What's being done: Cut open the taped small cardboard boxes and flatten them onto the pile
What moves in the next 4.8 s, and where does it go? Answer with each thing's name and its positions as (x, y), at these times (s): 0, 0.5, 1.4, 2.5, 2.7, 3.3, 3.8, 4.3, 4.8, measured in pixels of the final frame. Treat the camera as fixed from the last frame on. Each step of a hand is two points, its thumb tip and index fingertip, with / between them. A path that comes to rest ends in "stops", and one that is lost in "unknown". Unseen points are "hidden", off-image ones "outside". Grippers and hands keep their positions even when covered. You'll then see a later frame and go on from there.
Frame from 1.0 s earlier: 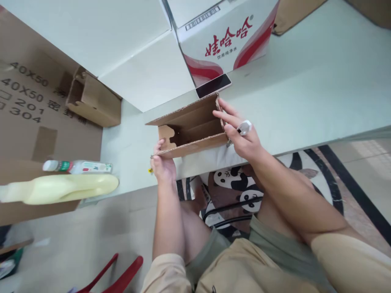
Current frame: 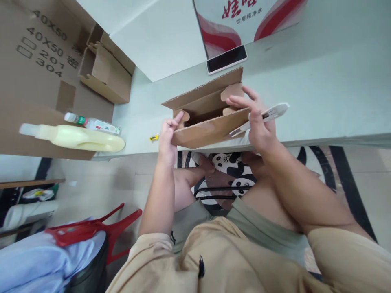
small brown cardboard box: (206, 112) (210, 110) (204, 109) (208, 101) (206, 102) (202, 103) (204, 103) (196, 117) (198, 110)
white utility knife: (264, 118) (260, 110) (275, 108) (239, 143) (237, 145) (254, 138) (238, 141) (250, 110) (240, 109)
left hand: (169, 128)/(174, 128) (188, 125)/(167, 106) (188, 141)/(173, 120) (197, 128)/(193, 122) (197, 129)/(194, 113) (208, 130)/(210, 118) (217, 129)/(214, 116) (197, 151)/(193, 136) (198, 144)/(190, 136)
right hand: (250, 110)/(225, 100) (243, 108)/(239, 86) (258, 100)/(244, 91) (221, 140)/(209, 131) (219, 143)/(208, 136) (237, 127)/(228, 125) (225, 127)/(221, 128) (235, 107)/(237, 93) (229, 109)/(232, 98)

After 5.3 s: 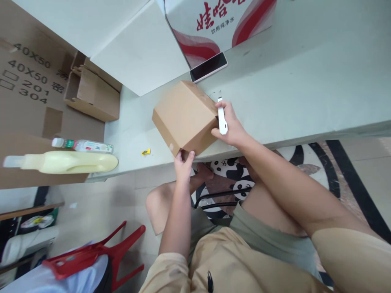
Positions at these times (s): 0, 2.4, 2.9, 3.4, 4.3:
small brown cardboard box: (186, 119) (198, 175) (203, 176) (199, 159) (178, 101)
white utility knife: (222, 118) (225, 126) (231, 120) (235, 115) (239, 109)
right hand: (211, 131)/(214, 108) (210, 144)/(206, 124) (210, 131)/(214, 126) (209, 124)/(220, 119) (227, 93)/(224, 106)

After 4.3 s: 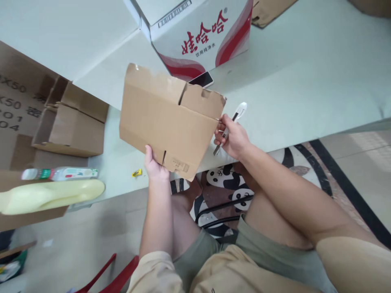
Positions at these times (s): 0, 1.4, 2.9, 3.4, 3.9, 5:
small brown cardboard box: (170, 120) (203, 7) hidden hidden hidden hidden
small brown cardboard box: (70, 130) (70, 130) (65, 145) (100, 129) (166, 152) (167, 131)
white utility knife: (232, 125) hidden (49, 149) (87, 121) (189, 148) (206, 135)
left hand: (145, 141)/(154, 137) (129, 145)/(151, 138) (116, 166)/(114, 173) (108, 172)/(108, 178) (92, 165)/(113, 154) (115, 154)/(121, 149)

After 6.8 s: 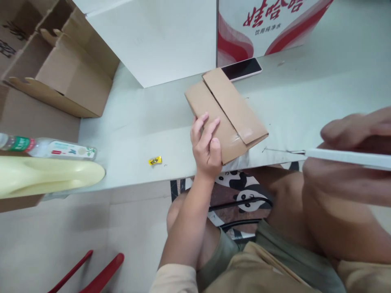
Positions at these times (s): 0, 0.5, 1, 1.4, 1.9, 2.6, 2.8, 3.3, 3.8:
small brown cardboard box: (226, 114) (227, 114) (231, 112) (234, 110) (228, 112) (218, 111) (218, 110) (214, 113) (217, 110)
white utility knife: hidden (316, 166) (307, 180) (280, 179) (276, 154) (273, 132) (278, 130) (264, 137) hidden
left hand: (214, 139)/(219, 120) (218, 141)/(223, 120) (225, 145)/(230, 125) (223, 145)/(229, 127) (215, 150)/(222, 130) (181, 143)/(188, 134) (185, 146)/(189, 129) (208, 143)/(208, 136) (207, 138)/(205, 140)

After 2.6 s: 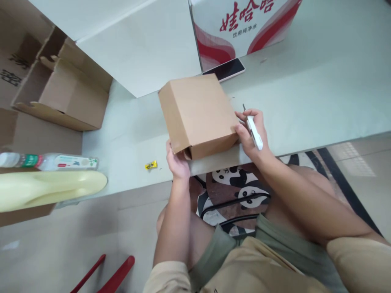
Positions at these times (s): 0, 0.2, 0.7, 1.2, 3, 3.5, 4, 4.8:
small brown cardboard box: (200, 116) (199, 115) (196, 119) (196, 117) (225, 171) (214, 152) (195, 122) (200, 129)
white utility knife: (253, 130) (258, 128) (246, 136) hidden hidden (282, 116) (279, 120) (314, 151)
left hand: (169, 149)/(177, 138) (172, 151)/(177, 134) (193, 146)/(196, 139) (191, 142)/(193, 143) unknown
right hand: (233, 125)/(242, 117) (237, 125)/(246, 116) (221, 143)/(236, 120) unknown

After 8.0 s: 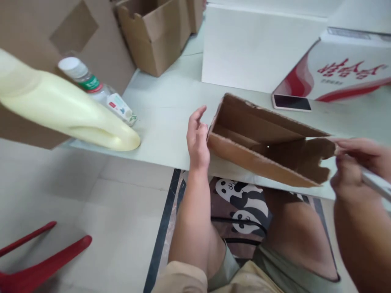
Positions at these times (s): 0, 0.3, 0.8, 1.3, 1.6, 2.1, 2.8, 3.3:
small brown cardboard box: (269, 142) (306, 146) (311, 149) (304, 157) (298, 151) (292, 129) (307, 139) (295, 140)
white utility knife: (373, 181) (382, 217) outside outside outside outside outside outside
left hand: (204, 122)/(207, 111) (256, 135)/(269, 115) (278, 135)/(267, 121) (280, 139)/(271, 128) (262, 128)/(257, 123) (241, 121)/(235, 117) (256, 141)/(256, 153) (268, 138)/(267, 121)
right hand: (334, 150)/(323, 147) (331, 173)/(323, 161) (384, 187)/outside (345, 181)/(353, 163) (347, 183)/(368, 160) unknown

